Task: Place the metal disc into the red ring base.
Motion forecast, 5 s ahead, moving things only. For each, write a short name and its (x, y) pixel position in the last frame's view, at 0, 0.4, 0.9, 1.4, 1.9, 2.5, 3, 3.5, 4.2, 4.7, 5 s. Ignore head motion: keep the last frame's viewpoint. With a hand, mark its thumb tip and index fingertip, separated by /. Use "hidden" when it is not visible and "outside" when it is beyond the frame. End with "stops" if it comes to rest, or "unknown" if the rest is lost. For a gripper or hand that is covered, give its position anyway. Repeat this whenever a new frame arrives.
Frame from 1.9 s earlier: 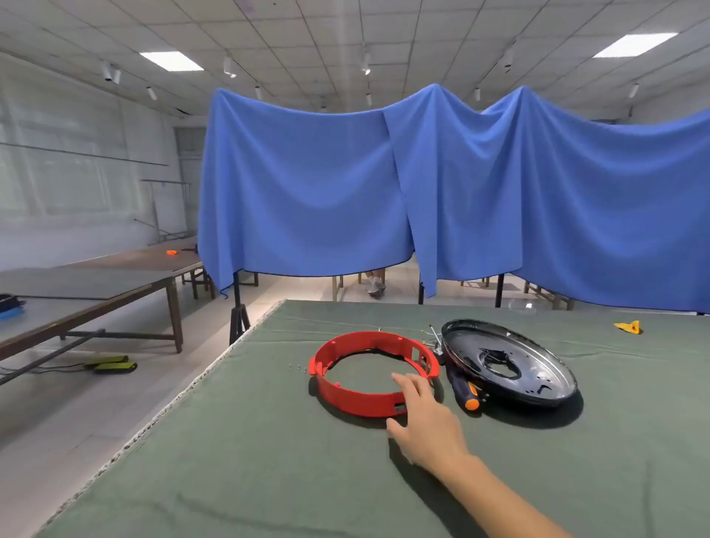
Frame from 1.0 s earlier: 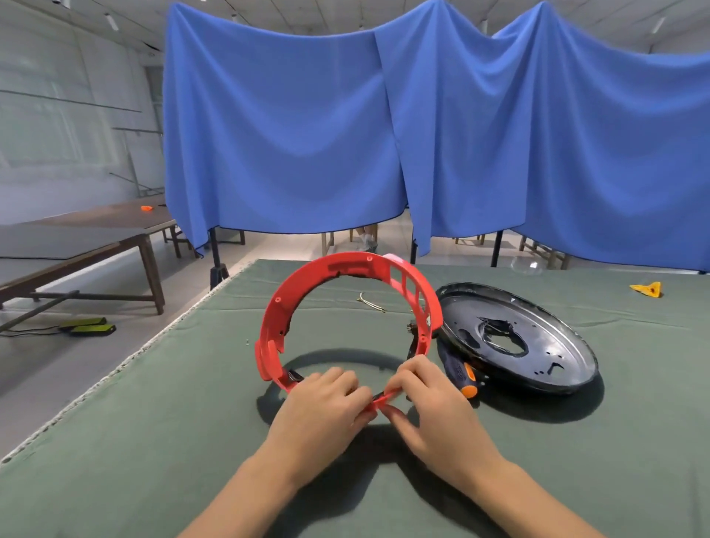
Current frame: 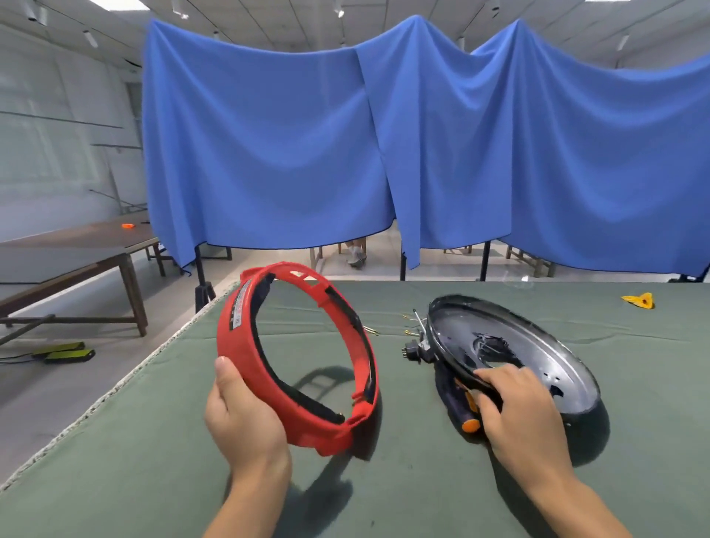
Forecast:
red plastic ring base: (300, 358) (292, 380) (310, 346) (314, 380) (317, 409) (341, 417) (338, 407) (360, 452) (361, 458) (341, 421) (330, 401)
perforated metal disc: (511, 355) (477, 315) (471, 326) (474, 350) (488, 354) (453, 343) (454, 334) (367, 368) (365, 393) (369, 369) (391, 361)
left hand: (214, 360)/(258, 367) (199, 381)/(219, 382) (297, 370)/(288, 409) (372, 417)/(342, 440) (371, 440)/(339, 463) (266, 414)/(240, 393) (250, 386)/(256, 386) (279, 375)/(280, 408) (268, 406)/(282, 401) (261, 362)/(279, 336) (266, 366)/(284, 354)
right hand: (478, 399)/(471, 385) (452, 388)/(450, 386) (462, 404)/(452, 393) (469, 421)/(462, 404) (484, 397)/(489, 400) (463, 409)/(468, 405) (462, 401)/(469, 396) (410, 441)/(417, 435) (432, 358)/(440, 341) (456, 357)/(445, 361) (468, 355)/(467, 369)

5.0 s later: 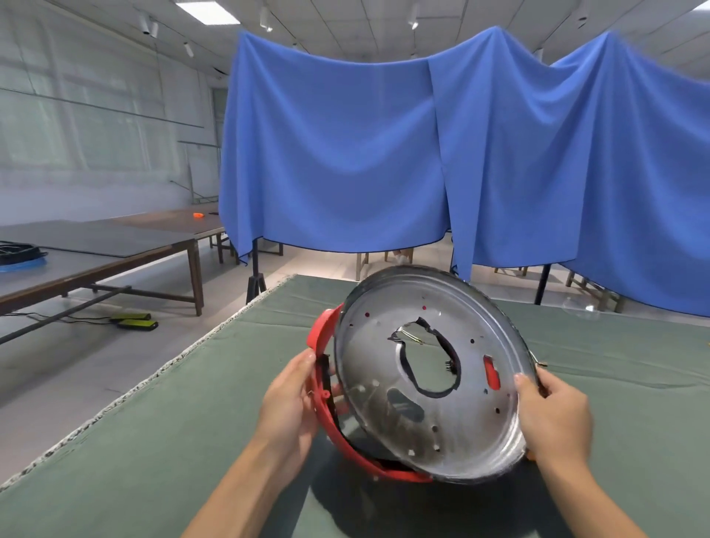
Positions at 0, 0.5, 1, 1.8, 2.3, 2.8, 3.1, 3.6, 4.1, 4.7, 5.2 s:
red plastic ring base: (375, 397) (382, 407) (385, 424) (400, 418) (408, 412) (391, 414) (379, 424) (405, 412) (392, 440) (395, 449) (395, 449)
perforated metal disc: (435, 372) (442, 371) (427, 389) (434, 376) (448, 365) (443, 380) (429, 388) (403, 401) (378, 374) (385, 387) (391, 368)
left hand: (318, 353)/(335, 345) (303, 359)/(323, 356) (325, 348)/(342, 343) (324, 371)/(316, 350) (346, 371)/(338, 324) (324, 334)/(347, 332) (329, 331)/(349, 323) (317, 369)/(340, 388) (300, 364)/(298, 381) (304, 366)/(300, 343) (308, 388)/(324, 344)
right hand: (521, 377)/(519, 391) (527, 369)/(524, 385) (515, 361)/(507, 374) (518, 397)/(505, 399) (533, 381)/(520, 387) (524, 379)/(520, 377) (525, 374)/(516, 383) (497, 377)/(489, 393) (462, 386)/(461, 387) (474, 383)/(470, 367) (496, 366)/(482, 363)

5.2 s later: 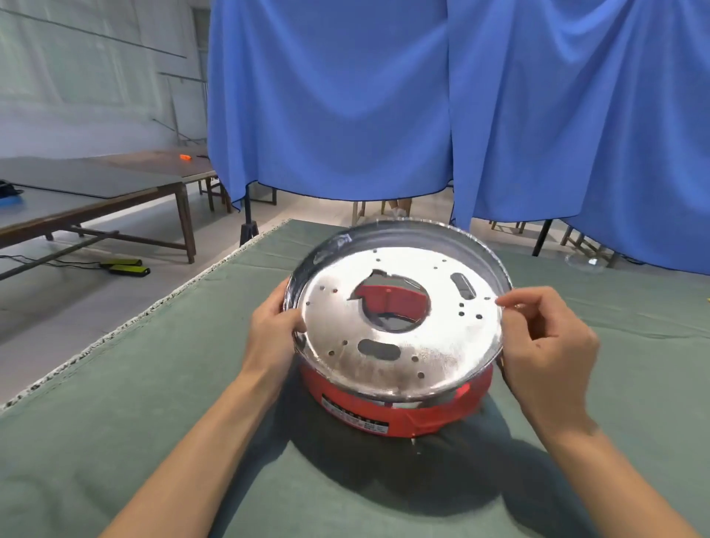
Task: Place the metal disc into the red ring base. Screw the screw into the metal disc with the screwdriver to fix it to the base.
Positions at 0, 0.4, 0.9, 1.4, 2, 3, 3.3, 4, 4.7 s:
perforated metal disc: (397, 308) (400, 295) (402, 339) (399, 337) stops
black and orange screwdriver: hidden hidden (514, 390) hidden hidden (493, 284) (476, 241) (459, 247) (463, 239)
small screw: hidden hidden hidden hidden hidden hidden hidden (319, 236) (315, 217)
left hand: (307, 329)/(325, 284) (298, 316)/(303, 254) (303, 315)/(303, 327) (263, 303)/(261, 292) (274, 298)/(279, 302) (372, 236)/(378, 237) (334, 224)/(342, 222) (323, 234)/(334, 226) (314, 210)/(331, 207)
right hand: (510, 308)/(497, 305) (519, 313)/(504, 306) (496, 335)/(491, 341) (486, 337)/(481, 333) (482, 338)/(479, 334) (495, 314)/(503, 290) (514, 231)/(518, 244) (516, 222)/(503, 235) (514, 212)/(514, 237)

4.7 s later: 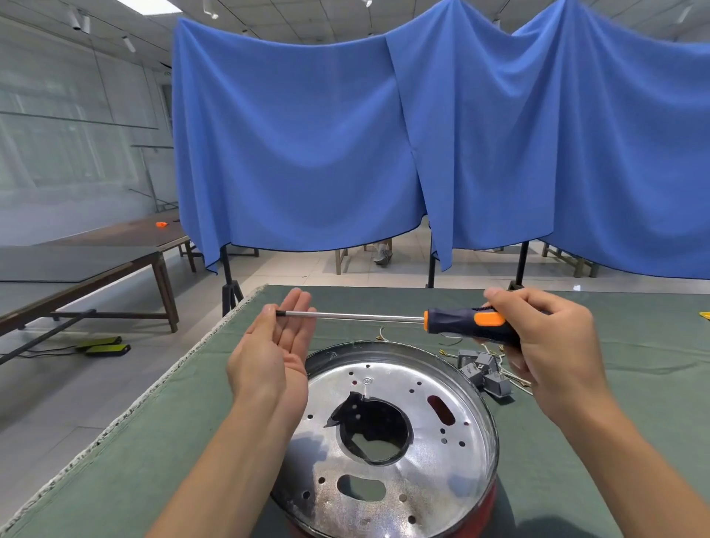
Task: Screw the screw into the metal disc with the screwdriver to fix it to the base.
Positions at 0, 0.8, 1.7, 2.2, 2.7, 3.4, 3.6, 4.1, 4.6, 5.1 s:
perforated metal disc: (379, 438) (379, 438) (426, 434) (379, 446) (385, 465) (384, 444) (387, 440) (381, 445) (382, 438) (377, 436)
black and orange screwdriver: (435, 322) (436, 326) (433, 322) (411, 330) (407, 338) stops
small screw: (274, 313) (288, 325) (296, 326) (279, 340) (276, 355) stops
left hand: (272, 305)/(291, 297) (259, 346)/(269, 348) (327, 355)/(322, 361) (262, 408)/(251, 424) (266, 411)/(249, 436) (264, 408)/(266, 440) (265, 403)/(260, 431) (263, 406)/(266, 421) (266, 401)/(263, 422) (262, 405)/(253, 424)
right hand: (484, 286)/(489, 314) (450, 311)/(462, 315) (446, 308)/(447, 312) (427, 314)/(427, 316) (421, 321)/(421, 323) (425, 316)/(422, 319) stops

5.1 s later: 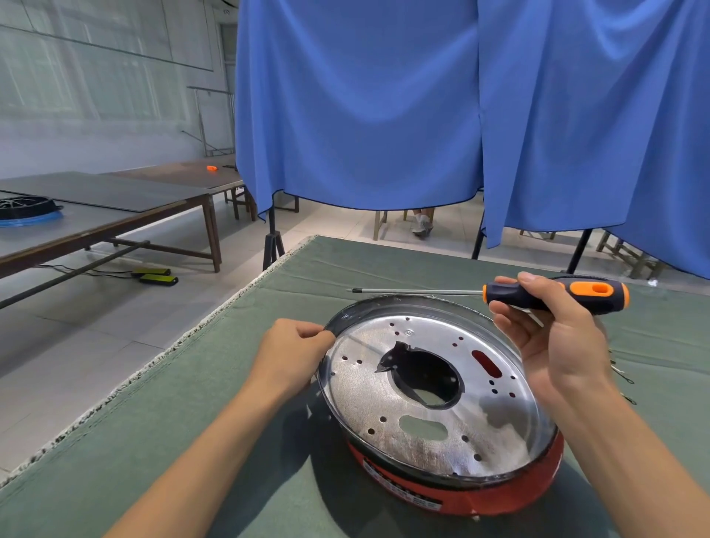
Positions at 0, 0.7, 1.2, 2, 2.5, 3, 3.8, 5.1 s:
black and orange screwdriver: (495, 293) (498, 303) (494, 309) (480, 291) (419, 255) (404, 241) (485, 264) (490, 312)
small screw: (349, 291) (351, 336) (349, 357) (349, 357) (347, 359) (348, 362) hidden hidden
left hand: (324, 339)/(318, 354) (325, 341)/(311, 362) (326, 343)/(311, 360) (324, 341)/(309, 358) (326, 339)/(314, 356) (331, 340)/(316, 357) (345, 322)/(339, 312) (354, 338)/(359, 341)
right hand: (515, 276)/(515, 279) (516, 277)/(515, 287) (513, 278)/(510, 293) (492, 259)/(486, 276) (414, 223)/(428, 234) (398, 212)/(404, 220) (497, 227)/(499, 247) (503, 287)/(502, 296)

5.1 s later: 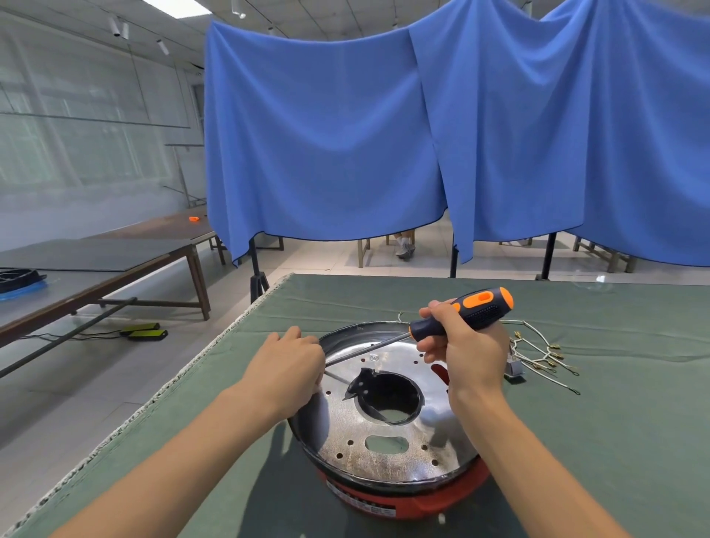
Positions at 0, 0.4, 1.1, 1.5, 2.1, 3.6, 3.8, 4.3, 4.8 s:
black and orange screwdriver: (422, 328) (423, 329) (425, 329) (425, 330) (426, 331) (445, 314) (443, 313) (437, 314) (436, 321)
left hand: (315, 367)/(322, 369) (316, 375)/(310, 380) (310, 371)/(313, 378) (323, 374)/(332, 373) (320, 360)/(332, 369) (305, 317)/(311, 313) (302, 316)/(310, 311) (296, 320)/(303, 314) (282, 329)/(284, 340)
right hand: (431, 305)/(428, 313) (432, 304)/(428, 313) (434, 306)/(431, 315) (433, 307)/(432, 315) (437, 309)/(435, 317) (474, 289)/(468, 302) (472, 289)/(464, 303) (464, 288)/(466, 302) (461, 297)/(459, 310)

